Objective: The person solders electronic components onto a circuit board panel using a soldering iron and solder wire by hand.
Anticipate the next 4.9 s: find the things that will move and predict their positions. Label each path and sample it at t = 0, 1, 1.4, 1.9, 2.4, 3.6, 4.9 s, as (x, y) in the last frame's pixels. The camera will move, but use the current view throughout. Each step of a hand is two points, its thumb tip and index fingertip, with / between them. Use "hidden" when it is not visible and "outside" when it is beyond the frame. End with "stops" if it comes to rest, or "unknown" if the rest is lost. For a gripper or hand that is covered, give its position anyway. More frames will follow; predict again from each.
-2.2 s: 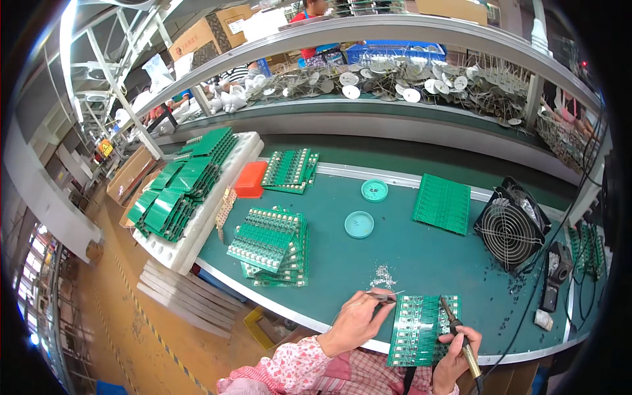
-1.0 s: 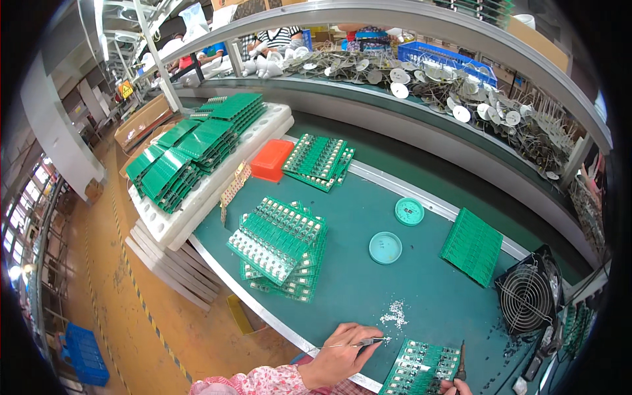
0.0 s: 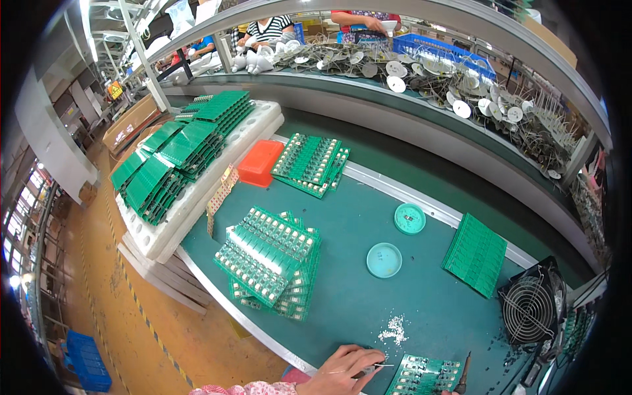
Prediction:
soldering iron: (462, 382) outside stops
metal tweezers: (371, 367) (331, 331) (343, 318) (349, 317) (350, 315) (347, 315) (355, 320)
thin solder wire: (341, 372) (300, 344) (312, 332) (318, 329) (321, 328) (320, 326) (328, 327)
left hand: (375, 370)/(380, 360) (356, 343)/(356, 332) (359, 327)/(358, 319) (364, 327)/(364, 318) (365, 323)/(363, 316) (362, 322)/(360, 316) (371, 329)/(370, 323)

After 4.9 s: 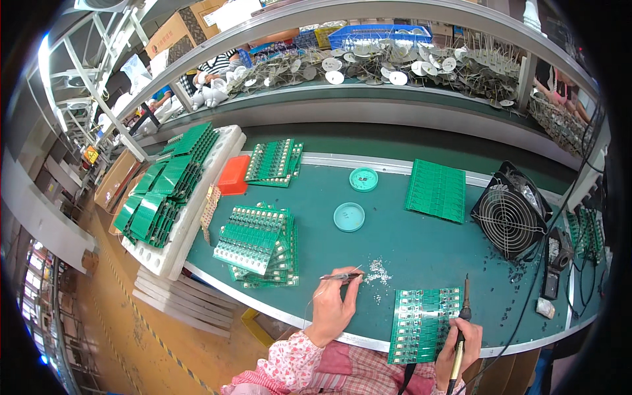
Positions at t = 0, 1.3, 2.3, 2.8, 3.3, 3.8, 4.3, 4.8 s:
metal tweezers: (342, 276) (376, 308) (373, 309) (361, 304) (359, 302) (358, 302) (374, 308) (379, 308)
thin solder wire: (320, 288) (351, 315) (349, 314) (337, 310) (332, 311) (336, 311) (350, 314) (353, 314)
left hand: (358, 281)/(355, 276) (384, 312)/(388, 306) (382, 313)/(388, 306) (372, 310)/(374, 302) (371, 308)/(373, 300) (371, 305)/(373, 299) (384, 311)/(388, 308) (388, 312)/(392, 307)
right hand: (456, 328)/(458, 322) (444, 329)/(454, 320) stops

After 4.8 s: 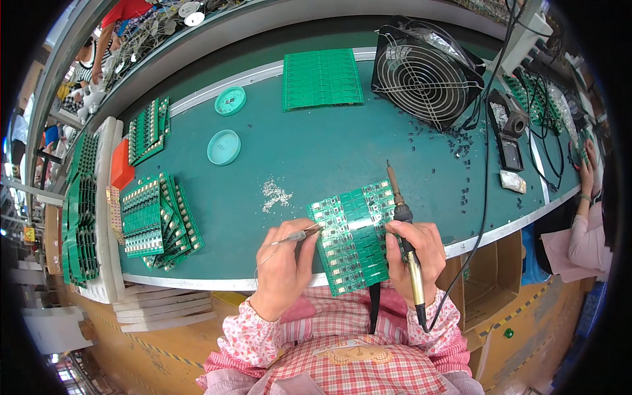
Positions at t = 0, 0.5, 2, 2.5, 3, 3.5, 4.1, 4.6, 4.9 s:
soldering iron: (408, 240) (413, 259) (391, 265) (386, 270) (387, 265) (374, 276) (387, 261) (384, 272) (378, 276)
right hand: (388, 236)/(395, 224) (392, 255)/(397, 244) (372, 262)/(372, 256) (363, 270)/(366, 260) (359, 272)/(362, 258) (355, 274)/(356, 264) (368, 261)/(369, 255) (364, 273)/(361, 265) (357, 274)/(354, 266)

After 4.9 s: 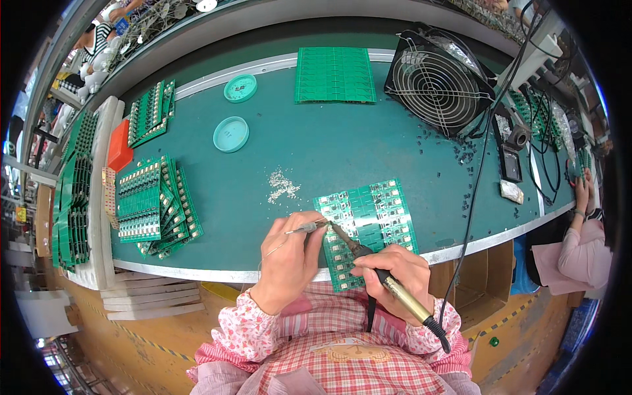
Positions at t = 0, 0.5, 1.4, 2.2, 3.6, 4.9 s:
soldering iron: (381, 274) (406, 264) (399, 269) (389, 264) (408, 254) (415, 238)
right hand: (360, 270)/(359, 262) (387, 262)/(389, 256) (388, 272)/(388, 261) (370, 262)/(374, 255) (395, 253)/(396, 246) (414, 231)/(403, 231)

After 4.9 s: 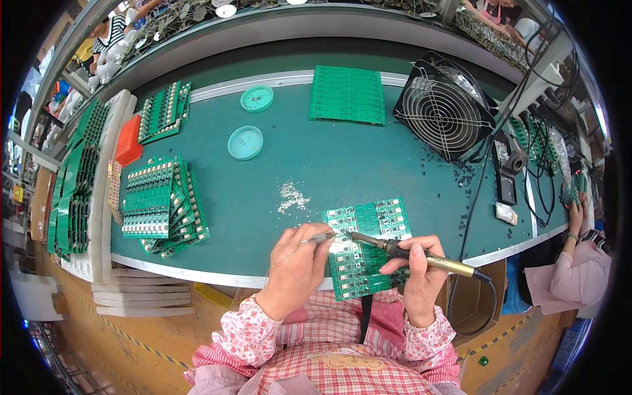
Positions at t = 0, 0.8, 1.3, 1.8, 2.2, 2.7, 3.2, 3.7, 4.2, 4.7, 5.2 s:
soldering iron: (413, 254) (531, 256) (476, 246) (366, 262) (394, 241) (395, 238) (399, 242) (401, 244) (419, 264) stops
metal tweezers: (318, 238) (277, 237) (318, 252) (280, 242) (252, 234) (276, 225) (280, 231) (279, 233) (302, 237) (305, 251) (306, 252)
thin solder wire: (287, 255) hidden hidden hidden (230, 248) (247, 240) (252, 242) (252, 245) (274, 247) (277, 259) (277, 261)
left hand: (327, 242)/(326, 236) (292, 240)/(294, 234) (322, 259)/(322, 244) (319, 293)/(330, 278) (276, 240)/(274, 231) (292, 229)/(290, 222) (292, 232)/(294, 225) (295, 234)/(296, 228) (314, 238)/(317, 233) (319, 250)/(323, 241) (320, 250)/(323, 242)
right hand: (412, 248)/(402, 247) (531, 240)/(528, 230) (463, 237)/(465, 228) (363, 284)/(358, 279) (371, 263)/(380, 233) (371, 261)/(382, 230) (374, 262)/(385, 235) (378, 261)/(390, 237) (402, 260)/(411, 252) stops

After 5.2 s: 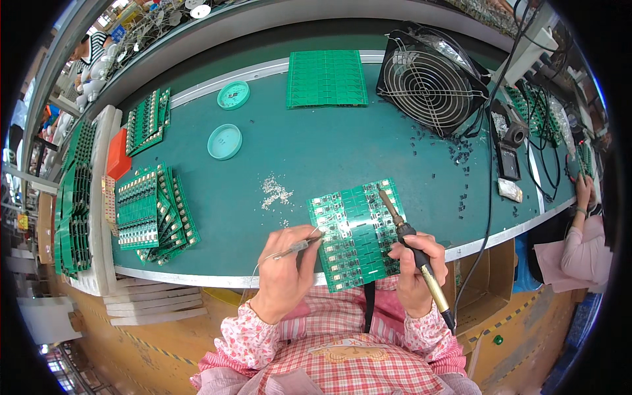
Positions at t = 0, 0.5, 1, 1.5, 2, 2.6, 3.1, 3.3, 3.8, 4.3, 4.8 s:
soldering iron: (416, 252) (409, 275) (405, 273) (397, 270) (390, 271) (387, 279) (372, 290) (388, 285) (381, 280) (383, 289) (388, 272)
right hand: (398, 248)/(408, 239) (397, 284)/(401, 267) (389, 281)/(395, 266) (376, 266)/(380, 260) (370, 266)/(375, 259) (356, 275)/(368, 264) (345, 285)/(360, 271) (365, 283)/(378, 268) (355, 275)/(365, 264) (361, 283)/(372, 271) (369, 267)/(374, 261)

